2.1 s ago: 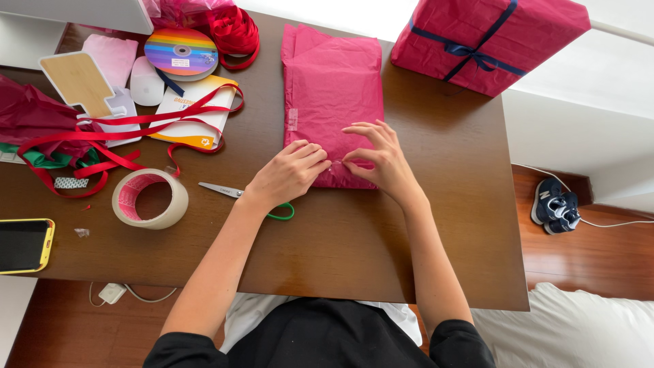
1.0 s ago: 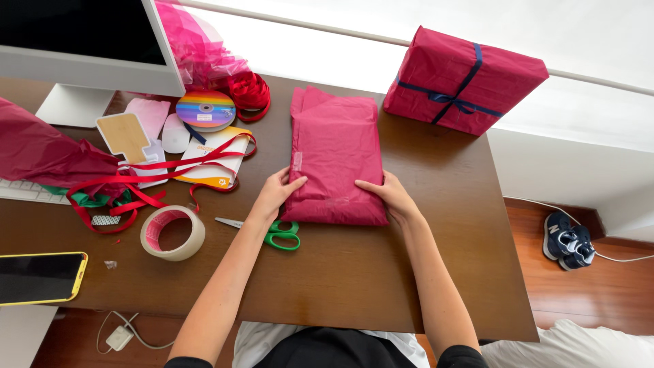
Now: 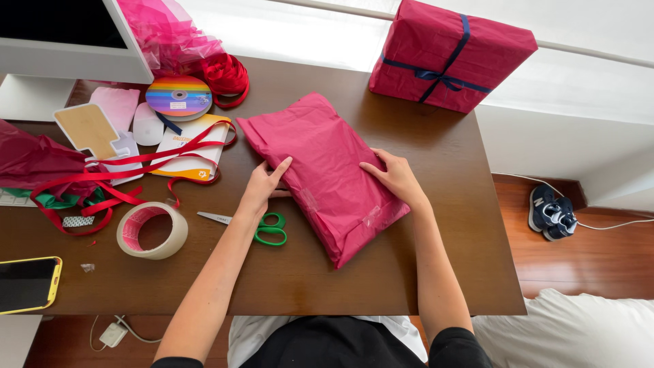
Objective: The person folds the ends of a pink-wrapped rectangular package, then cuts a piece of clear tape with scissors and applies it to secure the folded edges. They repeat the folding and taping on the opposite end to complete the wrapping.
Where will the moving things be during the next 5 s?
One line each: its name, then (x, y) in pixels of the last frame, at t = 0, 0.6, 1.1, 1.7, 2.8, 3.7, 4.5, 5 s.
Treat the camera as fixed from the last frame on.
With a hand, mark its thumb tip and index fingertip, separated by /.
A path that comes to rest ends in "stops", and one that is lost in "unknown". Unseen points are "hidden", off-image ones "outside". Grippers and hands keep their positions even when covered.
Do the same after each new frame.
flat pink paper-wrapped package: (325, 176) (334, 187) (309, 172) (309, 136) (328, 151) stops
left hand: (289, 161)/(287, 160) (303, 172)/(301, 164) (283, 167)/(277, 154) (322, 175)/(327, 171) (281, 164)/(282, 147) (281, 162)/(287, 151) (283, 164)/(290, 153) (288, 168)/(293, 156)
right hand: (362, 166)/(367, 150) (373, 167)/(375, 155) (354, 166)/(357, 145) (377, 156)/(368, 139) (366, 159)/(370, 139) (300, 226)/(279, 205) (305, 219)/(292, 201) (295, 225)/(288, 217)

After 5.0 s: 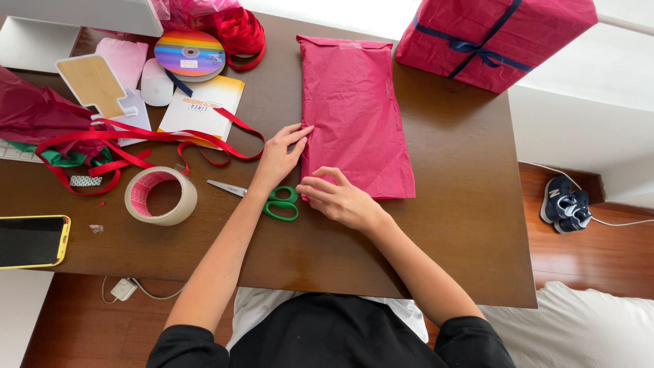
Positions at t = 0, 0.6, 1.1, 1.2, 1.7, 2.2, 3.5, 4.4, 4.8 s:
flat pink paper-wrapped package: (353, 119) (355, 123) (351, 121) (351, 118) (350, 104) (352, 102) (345, 98) stops
left hand: (304, 139)/(310, 126) (309, 143)/(300, 122) (313, 145)/(299, 121) (311, 142)/(298, 114) (305, 143)/(308, 126) (307, 154)/(311, 144) (291, 165)/(292, 147) (293, 171)/(288, 163) (291, 174)/(289, 170)
right hand: (310, 200)/(304, 191) (345, 154)/(345, 146) (389, 133)/(398, 114) (388, 131)/(395, 113) (394, 145)/(391, 138) (400, 152)/(394, 153) (385, 171)/(383, 161) (300, 193)/(308, 169) (304, 193)/(301, 183)

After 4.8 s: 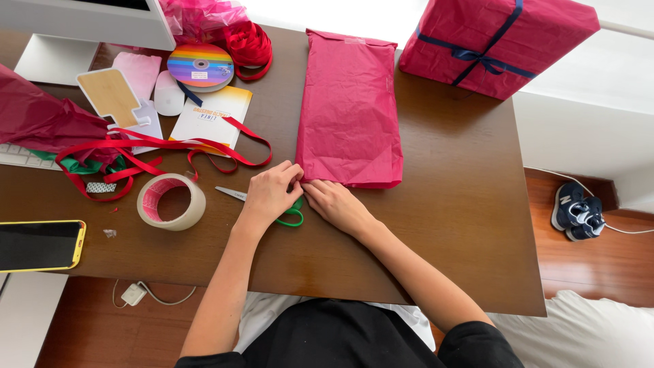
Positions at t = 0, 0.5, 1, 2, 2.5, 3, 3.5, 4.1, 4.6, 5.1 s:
left hand: (297, 183)/(295, 179) (285, 167)/(287, 160) (291, 171)/(295, 169) (292, 180)/(290, 177) (331, 165)/(337, 155) (375, 185)/(380, 165) (375, 175)/(377, 169) (374, 181)/(378, 167) (367, 182)/(374, 176) (367, 185)/(367, 187)
right hand: (309, 201)/(307, 191) (312, 189)/(311, 162) (307, 200)/(300, 181) (311, 181)/(301, 163) (370, 165)/(364, 158) (402, 159)/(405, 157) (401, 179)/(418, 152) (385, 183)/(395, 177) (406, 151)/(408, 145) (397, 154)/(381, 129)

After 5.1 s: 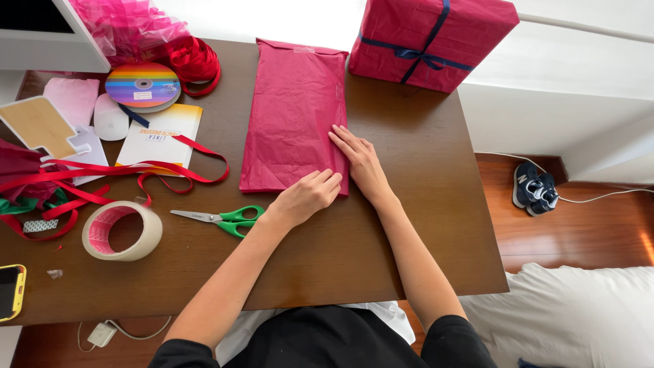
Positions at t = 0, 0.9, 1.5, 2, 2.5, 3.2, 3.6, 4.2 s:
left hand: (324, 190)/(323, 192) (322, 191)/(327, 187) (328, 190)/(326, 178) (321, 180)/(317, 174) (315, 181)/(304, 165) (314, 179)/(314, 159) stops
right hand: (350, 156)/(331, 133) (346, 182)/(326, 159) (339, 182)/(332, 173) (338, 171)/(330, 150) (333, 159)/(333, 153) stops

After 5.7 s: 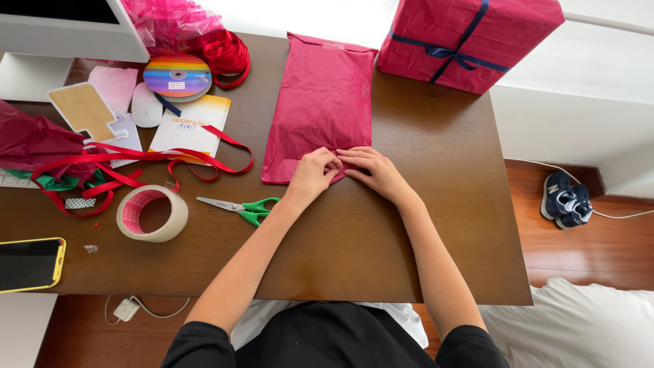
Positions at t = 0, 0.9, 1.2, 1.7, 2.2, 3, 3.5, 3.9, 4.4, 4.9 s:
left hand: (337, 170)/(339, 166) (335, 183)/(332, 164) (336, 185)/(335, 164) (324, 176)/(330, 158) (285, 136)/(271, 121) (304, 159)/(290, 134) (295, 168)/(312, 160) (305, 163)/(307, 160) (303, 158)/(306, 152) (310, 156)/(304, 152)
right hand: (346, 173)/(339, 156) (345, 225)/(332, 170) (358, 227)/(355, 168) (339, 239)/(325, 190) (328, 184)/(319, 157) (365, 147)/(371, 132) (320, 202)/(315, 161) (320, 197)/(318, 163) (335, 170)/(337, 165) (339, 158)/(345, 151)

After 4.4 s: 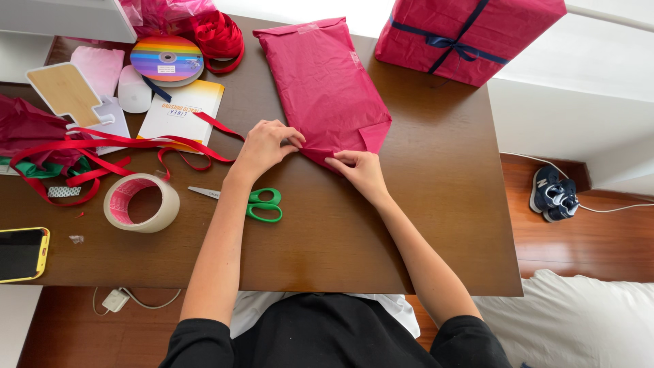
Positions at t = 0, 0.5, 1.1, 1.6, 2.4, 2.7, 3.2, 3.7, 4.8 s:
left hand: (298, 148)/(300, 141) (304, 145)/(298, 141) (307, 141)/(300, 140) (305, 142)/(298, 138) (304, 142)/(295, 136) (302, 142)/(293, 135) (306, 139)/(306, 133) (324, 157)/(325, 148) (336, 156)/(336, 152)
right hand: (330, 160)/(332, 155) (334, 148)/(340, 141) (331, 151)/(338, 146) (311, 170)/(311, 145) (310, 173)/(321, 146) (309, 178)/(323, 143) (306, 186)/(326, 147) (314, 191)/(335, 155) (372, 152)/(365, 135)

